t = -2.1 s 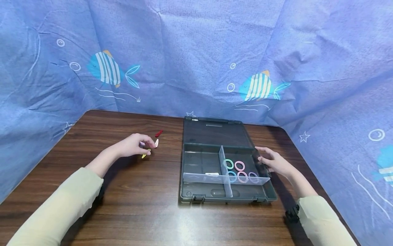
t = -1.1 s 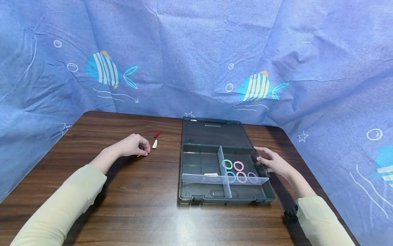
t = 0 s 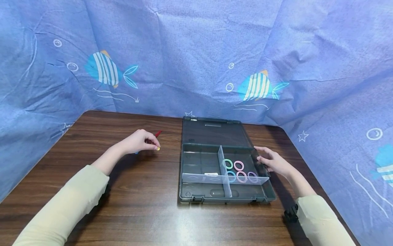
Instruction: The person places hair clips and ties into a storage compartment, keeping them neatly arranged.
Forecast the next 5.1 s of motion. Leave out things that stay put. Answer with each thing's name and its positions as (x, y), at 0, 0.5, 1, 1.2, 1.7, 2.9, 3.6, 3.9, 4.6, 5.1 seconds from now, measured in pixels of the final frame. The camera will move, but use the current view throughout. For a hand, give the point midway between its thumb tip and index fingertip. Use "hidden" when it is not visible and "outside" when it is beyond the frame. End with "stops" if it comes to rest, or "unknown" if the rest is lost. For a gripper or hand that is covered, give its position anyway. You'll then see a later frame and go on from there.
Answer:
yellow hair clip: (156, 148) (166, 145) (180, 143) (184, 143) (196, 146) (209, 162) (211, 168) stops
left hand: (158, 149) (168, 146) (181, 144) (186, 144) (198, 147) (214, 162) (215, 169) (214, 169) (213, 166) (203, 160)

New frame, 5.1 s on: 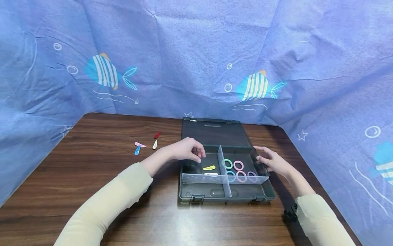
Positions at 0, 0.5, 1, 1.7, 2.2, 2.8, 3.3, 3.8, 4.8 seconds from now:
cream white hair clip: (155, 145) (155, 145) (155, 145) (155, 145) (155, 145) (155, 145) (155, 144) (156, 144) (165, 137)
left hand: (202, 160) (186, 153) (171, 145) (158, 138) (156, 141) (155, 144) (155, 144) (158, 142) (168, 135)

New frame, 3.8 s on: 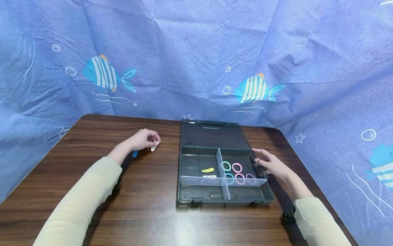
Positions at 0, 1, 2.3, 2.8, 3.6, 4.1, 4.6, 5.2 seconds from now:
cream white hair clip: (155, 146) (164, 138) (194, 146) (201, 151) (207, 162) (207, 165) stops
left hand: (157, 144) (166, 137) (199, 146) (206, 151) (211, 163) (211, 167) (211, 167) (207, 162)

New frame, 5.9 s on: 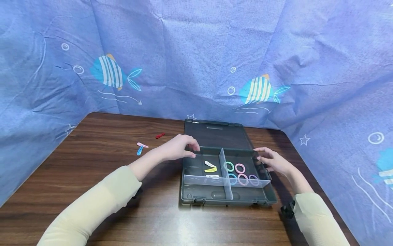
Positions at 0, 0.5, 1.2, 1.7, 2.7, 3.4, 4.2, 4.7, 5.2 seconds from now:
blue hair clip: (140, 150) (140, 150) (140, 150) (140, 150) (138, 150) (141, 149) (156, 145) (167, 142) (182, 141)
left hand: (197, 155) (178, 152) (150, 148) (141, 151) (137, 153) (140, 152) (155, 148) (166, 145) (183, 144)

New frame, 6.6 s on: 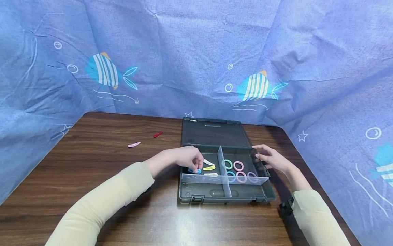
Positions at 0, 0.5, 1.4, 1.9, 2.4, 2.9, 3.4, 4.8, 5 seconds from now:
left hand: (198, 172) (196, 174) (197, 168) (191, 159) (177, 147) (160, 135) (145, 133) (134, 144) (134, 145)

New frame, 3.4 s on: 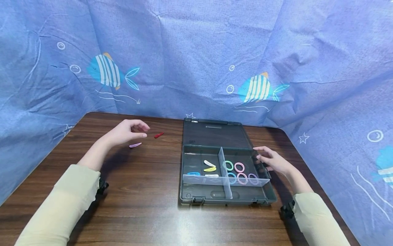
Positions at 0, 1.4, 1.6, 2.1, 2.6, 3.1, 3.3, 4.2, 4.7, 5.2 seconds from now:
pink hair clip: (135, 145) (137, 144) (136, 144) (135, 146) (137, 145) (139, 142) (141, 141) (161, 134) (175, 135) (188, 143)
left hand: (147, 133) (135, 144) (135, 145) (135, 146) (137, 145) (140, 143) (142, 142) (163, 134) (176, 134) (191, 142)

